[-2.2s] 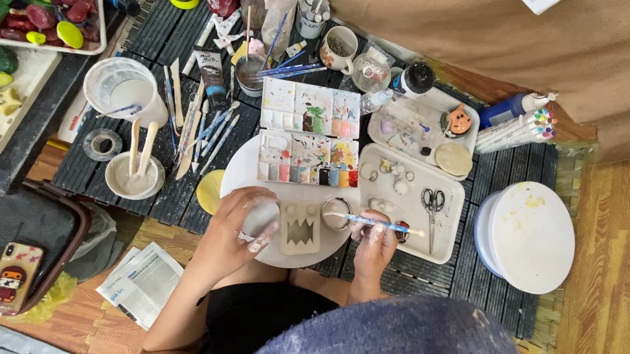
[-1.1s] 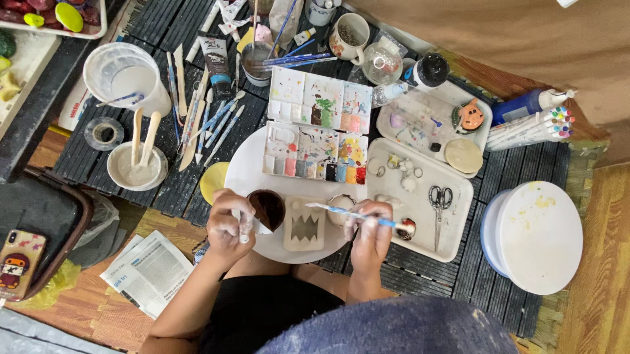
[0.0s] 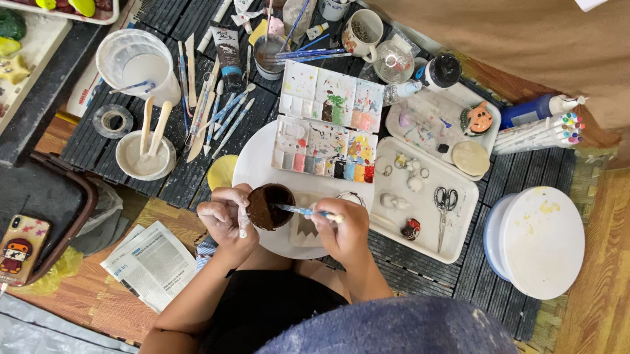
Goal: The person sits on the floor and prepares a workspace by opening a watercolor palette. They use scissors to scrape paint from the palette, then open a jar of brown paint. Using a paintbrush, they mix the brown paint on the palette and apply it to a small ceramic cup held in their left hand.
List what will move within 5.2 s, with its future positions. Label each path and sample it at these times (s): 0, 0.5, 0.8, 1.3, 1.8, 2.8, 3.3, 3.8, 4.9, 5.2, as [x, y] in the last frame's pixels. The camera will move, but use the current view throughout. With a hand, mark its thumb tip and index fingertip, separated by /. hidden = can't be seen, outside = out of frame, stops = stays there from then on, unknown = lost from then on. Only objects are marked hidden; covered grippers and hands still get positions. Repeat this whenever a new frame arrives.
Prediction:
blue and white sculpting tool: [307, 211] [339, 208] [375, 163] [362, 136] [350, 136] [349, 135] [373, 150] [319, 219] [339, 203] [359, 193]
right hand: [318, 212]/[320, 208] [371, 208]/[366, 202] [402, 169]/[403, 171] [372, 144]/[377, 143] [358, 149]/[361, 140] [360, 154]/[361, 144] [380, 163]/[383, 153] [327, 232]/[334, 221] [364, 199]/[361, 198] [392, 190]/[386, 191]

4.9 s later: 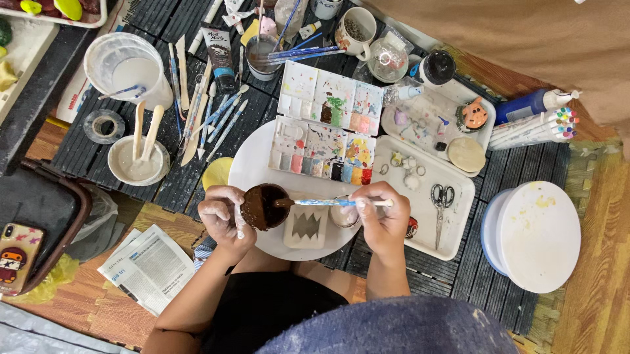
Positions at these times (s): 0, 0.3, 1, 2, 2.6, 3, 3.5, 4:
blue and white sculpting tool: [335, 203] [355, 192] [348, 128] [347, 129] [347, 130] [356, 131] [377, 145] [343, 142]
right hand: [360, 197]/[357, 197] [388, 188]/[382, 189] [360, 143]/[359, 134] [357, 148]/[355, 138] [357, 148]/[356, 139] [369, 149]/[368, 139] [399, 155]/[394, 153] [356, 160]/[353, 150]

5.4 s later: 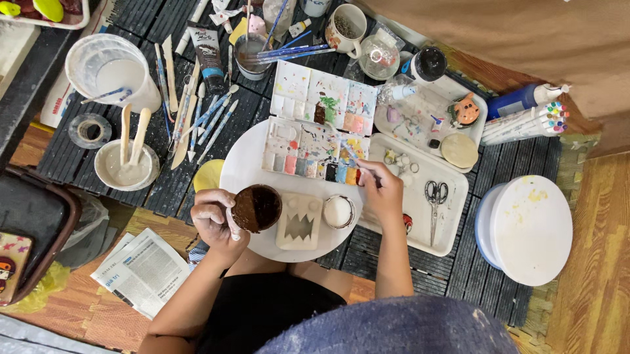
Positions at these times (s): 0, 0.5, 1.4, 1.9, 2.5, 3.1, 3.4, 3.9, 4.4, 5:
white screw lid: [338, 211] [338, 211] [338, 211] [338, 211] [340, 210] [304, 203] [278, 210] [270, 205] [277, 205] [286, 229]
blue and white sculpting tool: [351, 154] [364, 158] [384, 176] [352, 201] [217, 218] [215, 202] [234, 204] [241, 189] [237, 173] [236, 185]
left hand: [237, 212]/[218, 216] [237, 208]/[218, 214] [262, 245]/[262, 214] [340, 249]/[331, 210] [258, 234]/[243, 226] [276, 217]/[237, 194] [280, 218]/[241, 203] [278, 211]/[249, 183] [272, 217]/[247, 172] [266, 233]/[252, 192]
right hand: [363, 171]/[360, 160] [380, 181]/[378, 175] [406, 196]/[399, 191] [367, 218]/[358, 207] [334, 228]/[362, 193] [301, 226]/[310, 179] [280, 231]/[275, 183] [278, 220]/[254, 192] [279, 222]/[258, 189] [274, 237]/[273, 234]

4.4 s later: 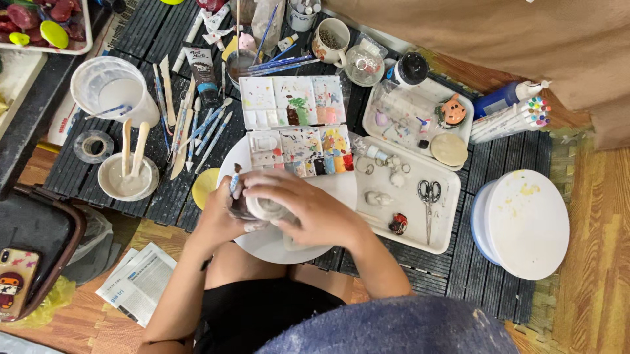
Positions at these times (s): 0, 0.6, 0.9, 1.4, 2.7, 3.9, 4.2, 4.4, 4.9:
brown paint jar: [246, 206] [248, 219] [251, 220] [277, 225] [267, 201] [270, 231] [270, 218] [264, 197] [196, 47]
white screw lid: [268, 205] [276, 227] [281, 224] [310, 218] [288, 191] [289, 213] [286, 199] [260, 177] [184, 30]
blue and white sculpting tool: [235, 182] [234, 193] [250, 175] [276, 173] [258, 177] [251, 175] [251, 172] [217, 157] outside
left hand: [269, 224]/[245, 180] [264, 239]/[249, 199] [269, 247]/[271, 188] [292, 238]/[296, 186] [285, 225]/[267, 171] [287, 240]/[271, 184] [291, 229]/[258, 190] [282, 201]/[238, 173] [209, 51]/[151, 22]
right hand: [274, 225]/[251, 192] [268, 238]/[267, 235] [266, 236]/[265, 226] [292, 226]/[287, 211] [276, 216]/[284, 165] [287, 238]/[277, 187] [274, 219]/[289, 176] [318, 187]/[321, 155] [348, 210]/[359, 194]

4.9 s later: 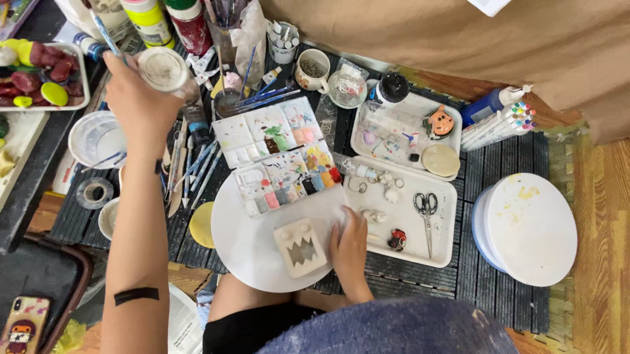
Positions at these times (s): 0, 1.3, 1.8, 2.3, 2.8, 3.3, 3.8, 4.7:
brown paint jar: [175, 83] [128, 69] stops
white screw lid: [162, 69] [114, 52] stops
blue and white sculpting tool: [106, 37] [167, 162] [220, 193] [220, 197] [221, 195] [269, 179] stops
thin blue paintbrush: [248, 72] [248, 72] [252, 57] [272, 53] [313, 156] [320, 190] [324, 184] [326, 181]
white round turntable: [281, 223] [257, 223] stops
left hand: [188, 85]/[130, 64] [203, 174]/[186, 161] [221, 207]/[232, 215] [222, 214]/[229, 216] [220, 214]/[232, 219] [268, 195]/[274, 204] [271, 199]/[278, 204] [270, 202]/[274, 211]
right hand: [335, 225]/[345, 208] [277, 91]/[282, 82] [256, 52]/[263, 53] [288, 41]/[288, 43] [319, 152]/[313, 149] [329, 200]/[335, 198] [331, 191]/[334, 190] [335, 186]/[338, 187]

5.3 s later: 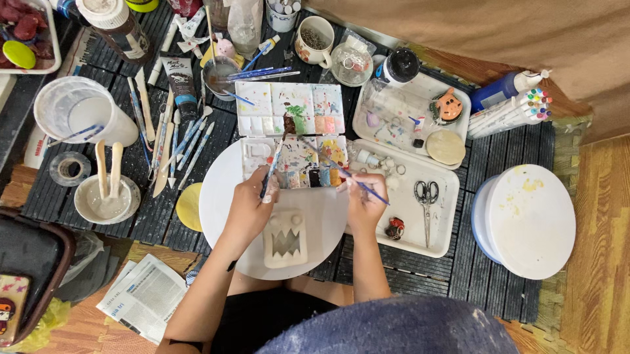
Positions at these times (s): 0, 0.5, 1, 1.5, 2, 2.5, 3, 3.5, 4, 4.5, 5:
blue and white sculpting tool: [275, 162] [279, 162] [283, 159] [264, 174] [241, 157] [243, 155] [243, 155] [243, 155] [243, 155] [243, 155] [260, 164]
thin blue paintbrush: [345, 172] [336, 175] [332, 182] [344, 170] [343, 148] [341, 128] [343, 127] [346, 129] [346, 135] [338, 151] [348, 169]
left hand: [276, 184]/[276, 177] [281, 193]/[280, 168] [284, 192]/[287, 175] [272, 182]/[274, 174] [251, 172]/[256, 174] [251, 172]/[257, 173] [251, 171]/[257, 174] [251, 172]/[255, 174] [251, 172]/[256, 174] [252, 172]/[255, 173] [262, 181]/[262, 178]
right hand: [352, 181]/[357, 178] [340, 183]/[346, 182] [331, 185]/[337, 185] [340, 172]/[346, 172] [342, 146]/[344, 150] [348, 129]/[348, 133] [346, 128]/[346, 131] [351, 128]/[354, 133] [349, 133]/[351, 138] [334, 149]/[341, 154] [349, 172]/[351, 169]

